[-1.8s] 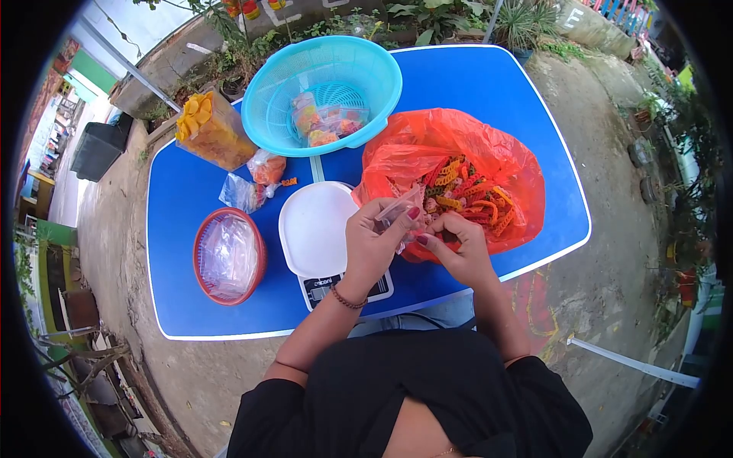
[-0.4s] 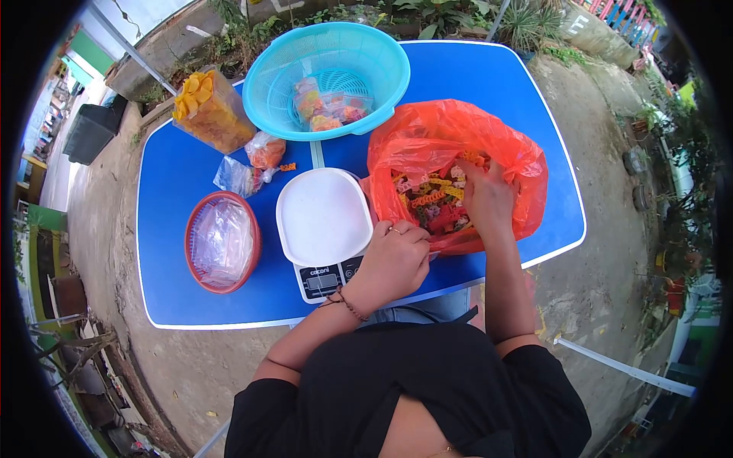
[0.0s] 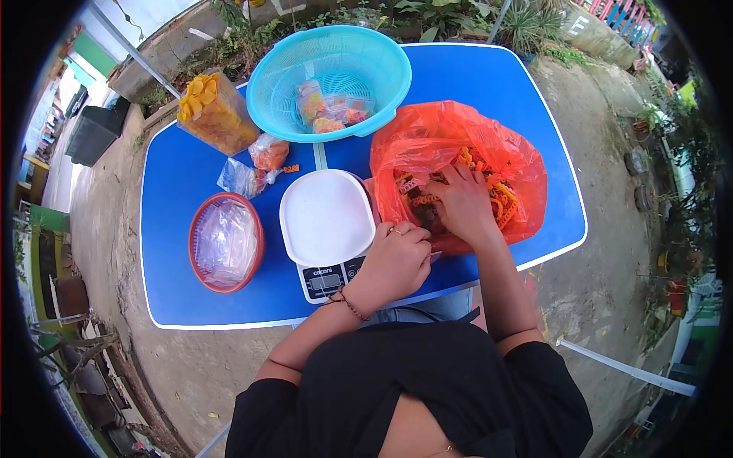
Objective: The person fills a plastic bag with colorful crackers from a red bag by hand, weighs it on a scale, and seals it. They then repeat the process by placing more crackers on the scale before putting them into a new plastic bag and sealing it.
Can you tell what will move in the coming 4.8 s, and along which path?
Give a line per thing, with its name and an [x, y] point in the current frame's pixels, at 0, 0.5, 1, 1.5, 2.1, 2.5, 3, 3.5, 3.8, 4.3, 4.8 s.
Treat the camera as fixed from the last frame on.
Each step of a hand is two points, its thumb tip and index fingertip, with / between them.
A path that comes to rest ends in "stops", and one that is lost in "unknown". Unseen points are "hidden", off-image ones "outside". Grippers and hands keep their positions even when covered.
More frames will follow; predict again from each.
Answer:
small clear plastic bag: [435, 256] hidden hidden hidden [356, 226] [289, 228] [297, 230] [410, 239] hidden hidden hidden
round yellow cracker: hidden hidden hidden hidden [396, 210] [325, 220] [324, 230] stops
left hand: [429, 260]/[425, 253] [428, 254]/[423, 247] [420, 245]/[415, 240] [420, 247]/[415, 241] [364, 214]/[371, 206] [295, 219]/[298, 212] [306, 226]/[308, 219] [407, 244]/[414, 237] [428, 254]/[428, 247] [423, 258]/[419, 255] [422, 258]/[419, 255]
right hand: [440, 200]/[429, 190] [461, 176]/[459, 169] [440, 198]/[428, 186] [431, 203]/[423, 196] [409, 215]/[399, 206] [335, 222]/[326, 217] [341, 217]/[337, 205] [452, 193]/[449, 186] [439, 215]/[436, 203] [453, 204]/[446, 196] [428, 227]/[431, 219]

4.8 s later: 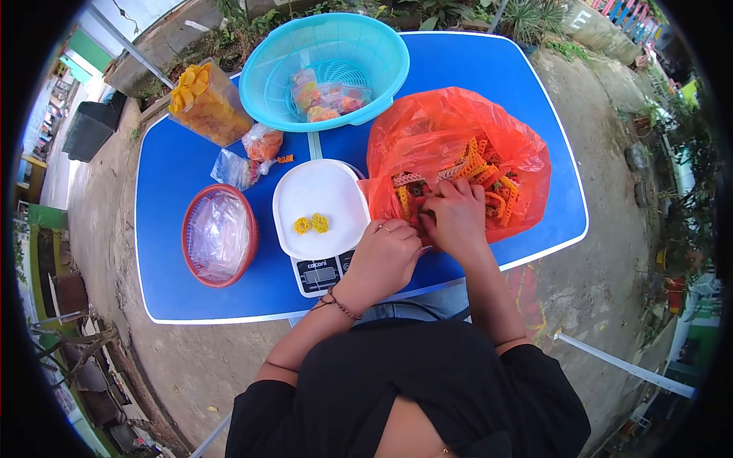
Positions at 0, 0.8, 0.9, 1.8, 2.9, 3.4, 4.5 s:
small clear plastic bag: hidden [397, 224] [368, 218] [341, 222] [406, 215] [382, 217] [284, 229]
round green cracker: hidden [416, 191] [398, 195] hidden [329, 217] stops
left hand: [419, 252]/[416, 248] [396, 230]/[401, 218] [371, 221]/[376, 206] [345, 216]/[353, 205] [402, 208]/[417, 196] [376, 206]/[391, 199] [272, 220]/[286, 211]
right hand: [426, 218]/[429, 210] [424, 199]/[426, 192] [406, 206]/[407, 197] [389, 203]/[381, 191] [436, 207]/[438, 195] [416, 211]/[413, 200] [348, 225]/[342, 218]

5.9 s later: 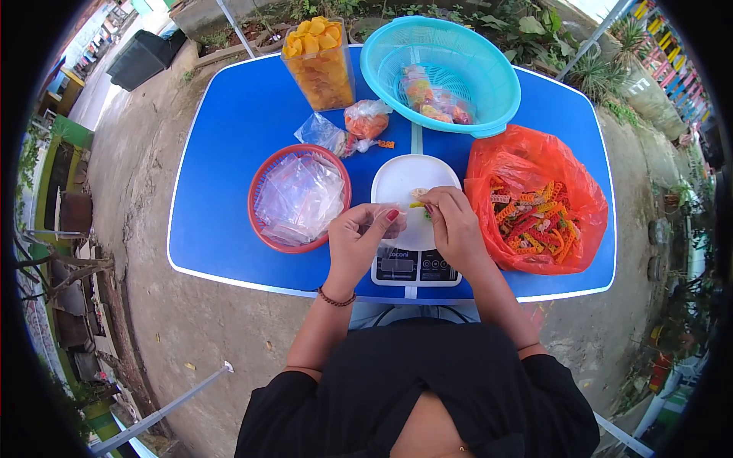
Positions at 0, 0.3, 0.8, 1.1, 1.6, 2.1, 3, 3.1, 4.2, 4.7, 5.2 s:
small clear plastic bag: [386, 227] [395, 234] [402, 233] [393, 223] [401, 234] [398, 229] [405, 241] [406, 245] [401, 232] [401, 233] [404, 240]
round yellow cracker: [395, 210] [395, 210] [395, 210] [395, 210] [395, 210] [405, 211] [426, 212] [418, 218] hidden hidden hidden
round yellow cracker: [417, 205] [417, 215] [400, 251] [393, 241] [397, 250] [393, 249] hidden hidden hidden hidden hidden
round green cracker: [427, 214] [427, 214] [427, 214] [431, 215] [430, 205] [402, 232] hidden hidden [395, 241] [394, 242] hidden
round cream cracker: [419, 194] [419, 194] [419, 194] [419, 194] [419, 194] [419, 194] [419, 194] [419, 194] [424, 199] [429, 202] [436, 205]
left hand: [391, 212]/[396, 208] [414, 230]/[406, 219] [411, 225]/[411, 214] [390, 209]/[400, 204] [407, 226]/[408, 220] [401, 218]/[403, 210] [417, 231]/[414, 222] [418, 234]/[416, 224] [396, 213]/[406, 207] [395, 212]/[406, 209] [412, 226]/[413, 219]
right hand: [431, 208]/[425, 201] [433, 216]/[428, 208] [432, 221]/[429, 211] [436, 223]/[433, 213] [439, 212]/[440, 199] [429, 216]/[421, 205] [432, 217]/[435, 204] [430, 223]/[431, 212] [428, 215]/[423, 201] [429, 218]/[425, 208] [433, 211]/[440, 200]

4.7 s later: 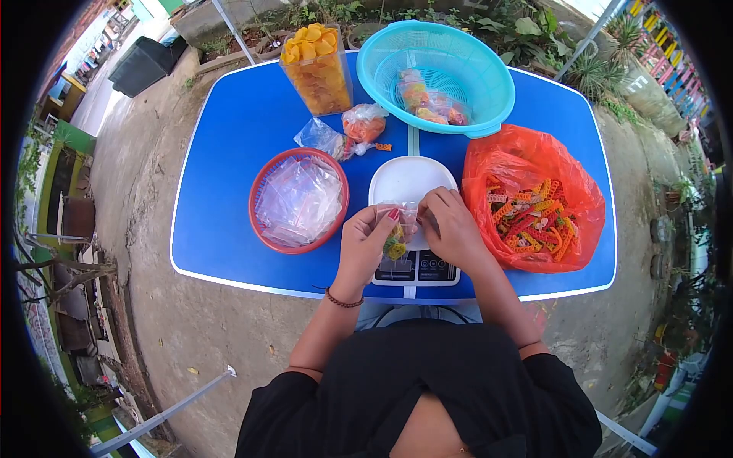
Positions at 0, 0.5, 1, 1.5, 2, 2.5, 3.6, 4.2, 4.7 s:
small clear plastic bag: [397, 232] [401, 240] [405, 244] [410, 237] [415, 227] [421, 231] [422, 241] [423, 233] [443, 187]
round green cracker: [392, 242] hidden hidden hidden hidden hidden hidden [424, 248] [434, 206]
left hand: [392, 212]/[403, 209] [409, 226]/[409, 219] [412, 227]/[419, 226] [414, 232]/[422, 221] [410, 225]/[408, 204] [404, 228]/[403, 224] [419, 244]/[417, 242] [419, 232]/[409, 206] [426, 222]/[417, 200]
right hand: [426, 218]/[421, 208] [429, 211]/[436, 200] [428, 226]/[428, 219] [419, 234]/[420, 221] [436, 222]/[441, 219] [445, 229]/[448, 226] [437, 238]/[440, 236] [435, 237]/[441, 215] [448, 217]/[456, 198]

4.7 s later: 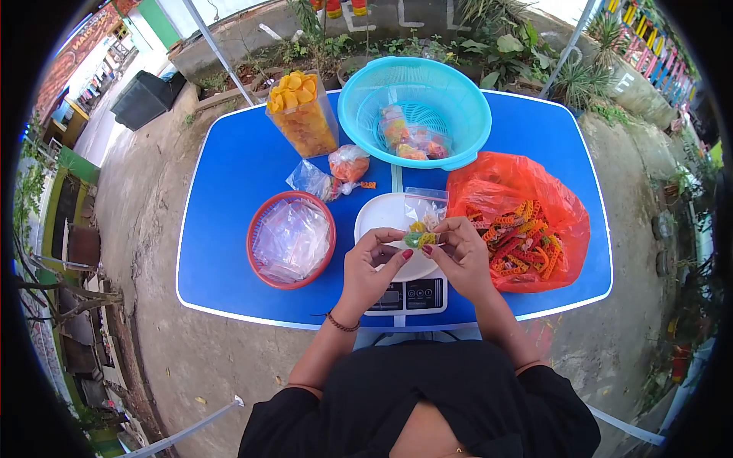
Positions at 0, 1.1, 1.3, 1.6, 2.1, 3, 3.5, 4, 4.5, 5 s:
small clear plastic bag: [424, 220] [413, 142] stops
left hand: [406, 255]/[397, 235] [464, 226]/[480, 211] [488, 251]/[503, 246] [489, 279]/[501, 275] [487, 283]/[503, 273] [486, 279]/[486, 263] [485, 277]/[487, 254] [486, 282]/[487, 266] [484, 281]/[483, 251] [485, 278]/[481, 241]
right hand: [427, 249]/[433, 231] [492, 213]/[490, 200] [512, 241]/[513, 234] [515, 272]/[515, 258] [529, 253]/[528, 245] [528, 256]/[528, 235] [510, 260]/[507, 240] [511, 252]/[507, 234] [509, 251]/[508, 240] [499, 244]/[502, 235]

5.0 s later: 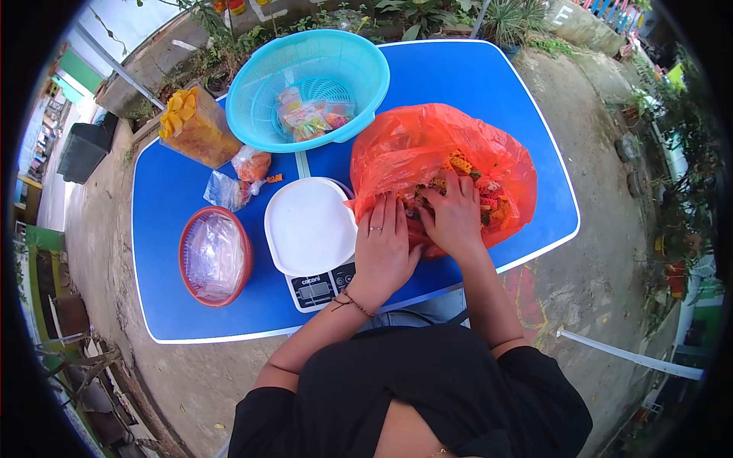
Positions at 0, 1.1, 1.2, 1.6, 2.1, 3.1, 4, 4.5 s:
left hand: [418, 246]/[402, 207] [399, 245]/[398, 227] [402, 249]/[401, 230] [408, 250]/[403, 229] [412, 252]/[407, 235] [423, 257]/[414, 233] [289, 241]/[290, 219] [354, 234]/[362, 217]
right hand: [426, 206]/[427, 196] [425, 219]/[405, 206] [441, 216]/[424, 207] [436, 208]/[424, 198] [455, 204]/[452, 198] [461, 190]/[457, 170] [320, 236]/[315, 227] [398, 217]/[396, 209]

